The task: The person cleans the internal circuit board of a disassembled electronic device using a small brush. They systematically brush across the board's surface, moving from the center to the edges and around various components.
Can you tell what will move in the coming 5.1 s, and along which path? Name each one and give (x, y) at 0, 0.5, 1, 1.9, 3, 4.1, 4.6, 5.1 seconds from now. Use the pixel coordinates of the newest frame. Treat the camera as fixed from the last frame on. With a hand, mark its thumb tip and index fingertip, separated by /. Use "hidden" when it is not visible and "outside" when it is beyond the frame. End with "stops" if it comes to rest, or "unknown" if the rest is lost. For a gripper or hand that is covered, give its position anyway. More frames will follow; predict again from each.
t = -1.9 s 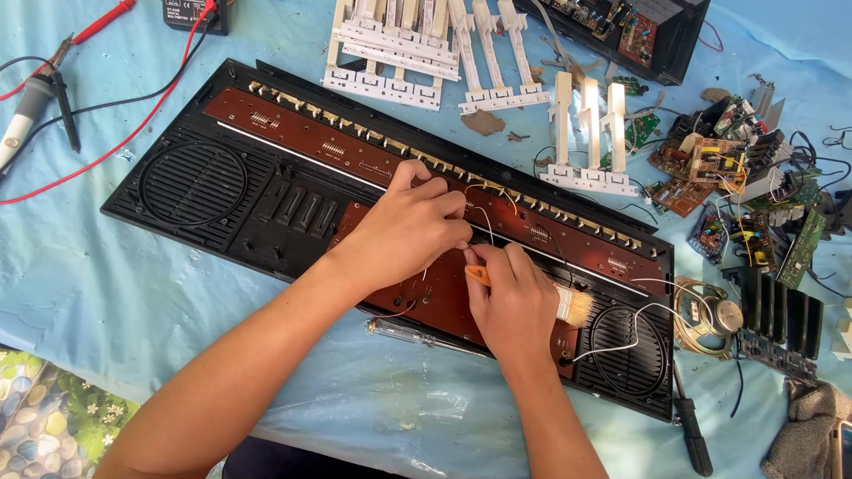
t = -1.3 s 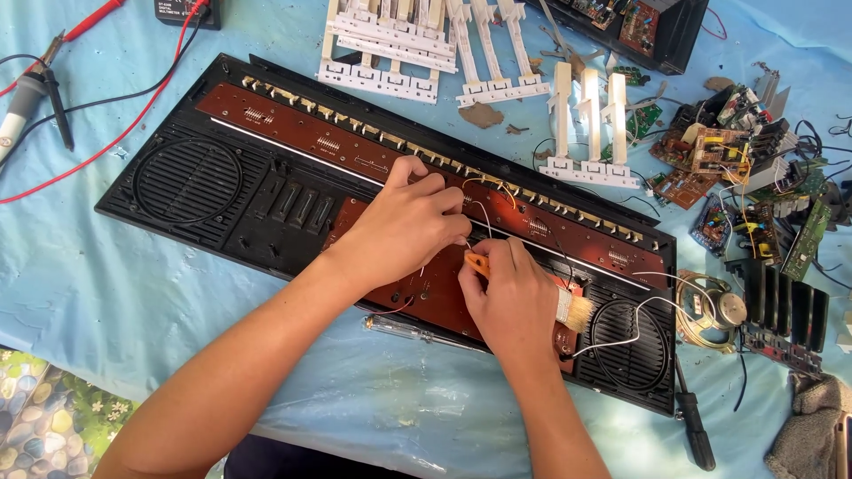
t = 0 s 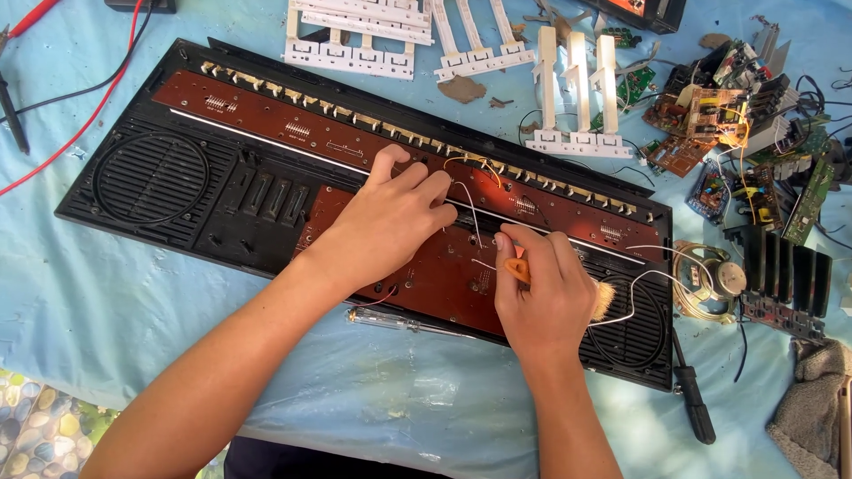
small brush with orange handle: (559, 285) (561, 284) (563, 283) (562, 282) (520, 274) stops
right hand: (504, 235)/(503, 231) (506, 233)/(504, 229) (509, 232)/(509, 230) (507, 232)/(508, 228) (443, 239)/(455, 236) (454, 239)/(461, 236) (461, 248)/(465, 243) (475, 250)/(469, 241)

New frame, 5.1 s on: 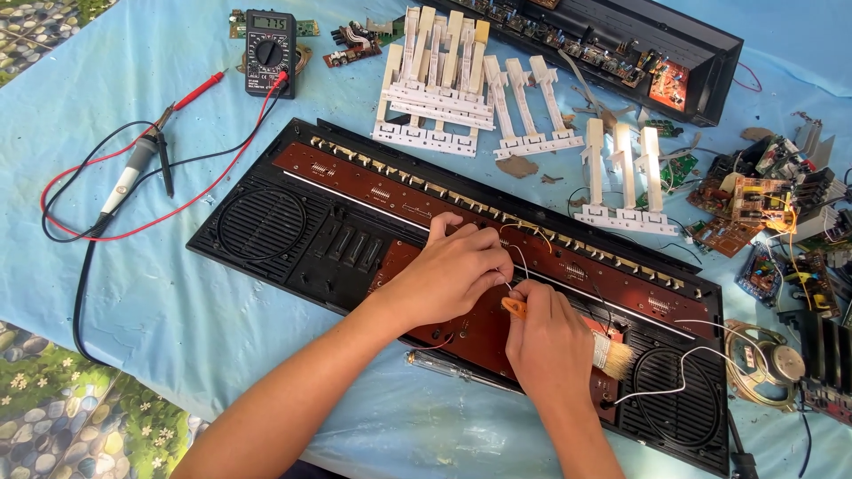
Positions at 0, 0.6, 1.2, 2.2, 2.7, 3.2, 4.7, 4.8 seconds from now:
small brush with orange handle: (572, 335) (570, 334) (572, 335) (575, 335) (610, 342) (610, 342) (576, 329) (585, 331)
right hand: (528, 309)/(523, 300) (523, 306)/(522, 302) (511, 295)/(520, 300) (509, 294)/(521, 302) (552, 290)/(554, 296) (550, 291)/(552, 297) (510, 294)/(518, 301) (509, 292)/(526, 288)

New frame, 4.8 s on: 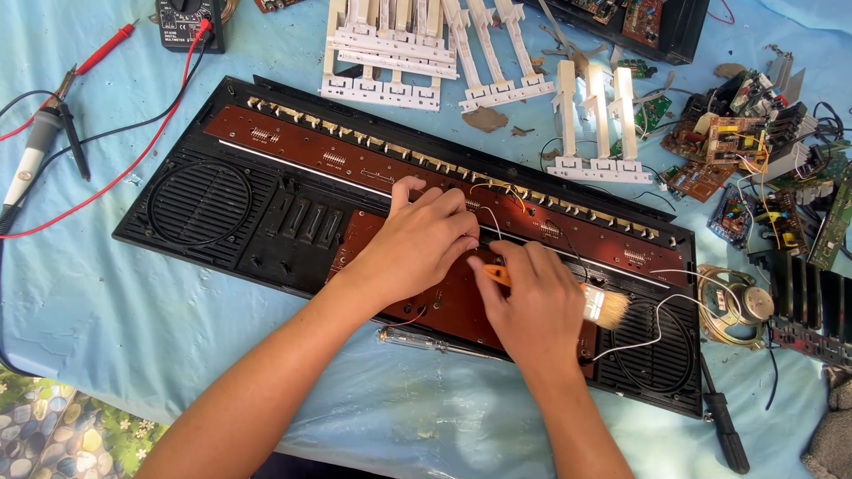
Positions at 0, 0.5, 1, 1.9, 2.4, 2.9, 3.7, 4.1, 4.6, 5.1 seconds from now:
small brush with orange handle: (559, 293) (597, 303) (596, 302) (595, 303) (595, 300) (592, 294) (598, 309) (598, 309) (596, 311) (587, 308)
right hand: (479, 258)/(496, 253) (532, 251)/(540, 247) (529, 251)/(541, 247) (528, 252)/(539, 248) (528, 251)/(540, 248) (561, 265)/(546, 260) (563, 290)/(551, 277) (563, 289)/(551, 278) (560, 289)/(548, 278) (550, 282)/(540, 276)

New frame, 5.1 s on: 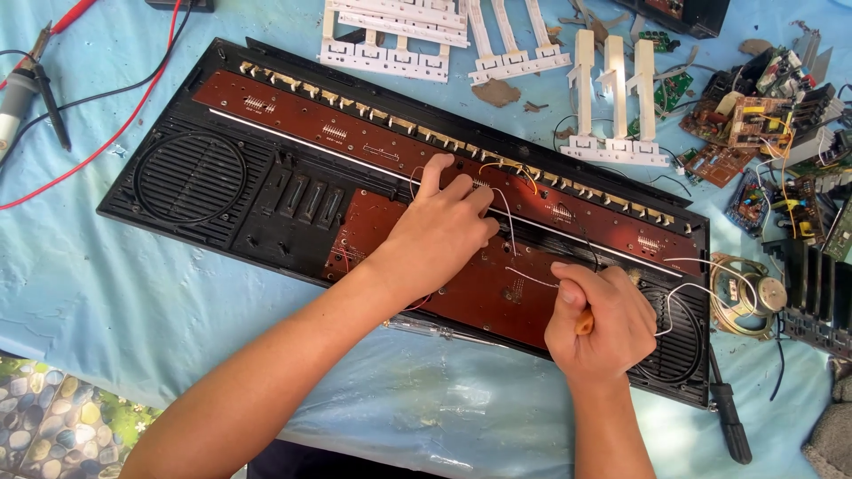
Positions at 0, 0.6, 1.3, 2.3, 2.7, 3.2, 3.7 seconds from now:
small brush with orange handle: (606, 303) (618, 306) (619, 306) (624, 308) (627, 309) (620, 313) (585, 315)
left hand: (478, 241)/(479, 234) (465, 230)/(478, 229) (462, 236)/(478, 234) (464, 226)/(478, 225) (475, 232)/(485, 228) (504, 242)/(479, 232) outside
right hand: (567, 275)/(555, 267) (582, 276)/(567, 269) (585, 279)/(568, 271) (588, 281)/(572, 270) (589, 280)/(573, 272) (570, 285)/(562, 280) (501, 314)/(516, 289)

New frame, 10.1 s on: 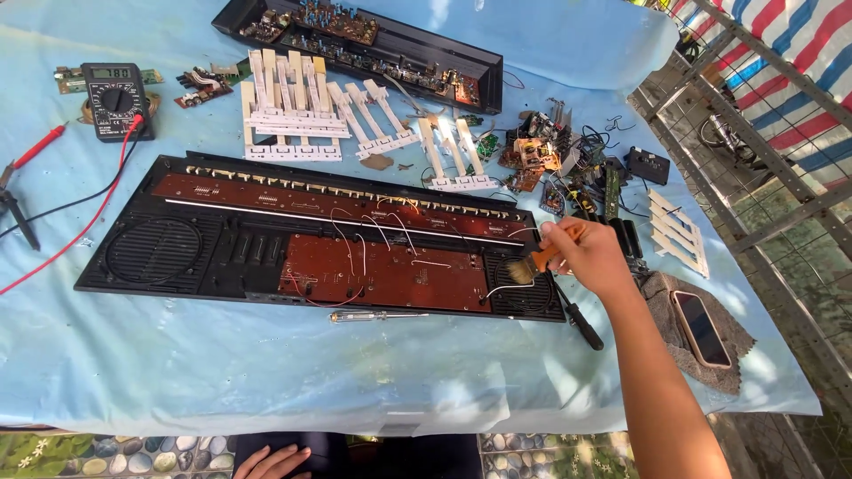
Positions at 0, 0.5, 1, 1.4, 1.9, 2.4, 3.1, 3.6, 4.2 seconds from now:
small brush with orange handle: (547, 253) (538, 249) (479, 266) (465, 258) (461, 237) (457, 251) (410, 241) (403, 245) (407, 249)
left hand: (304, 473)/(311, 445) outside/(315, 474) outside/(313, 473) outside/(313, 471) outside/(315, 469) outside/(315, 470) stops
right hand: (544, 225)/(542, 252) (530, 227)/(540, 256) (463, 242)/(477, 273) (455, 231)/(466, 275) (454, 210)/(460, 248) (448, 216)/(461, 272) (412, 231)/(404, 240) (409, 223)/(402, 245) (435, 225)/(413, 244)

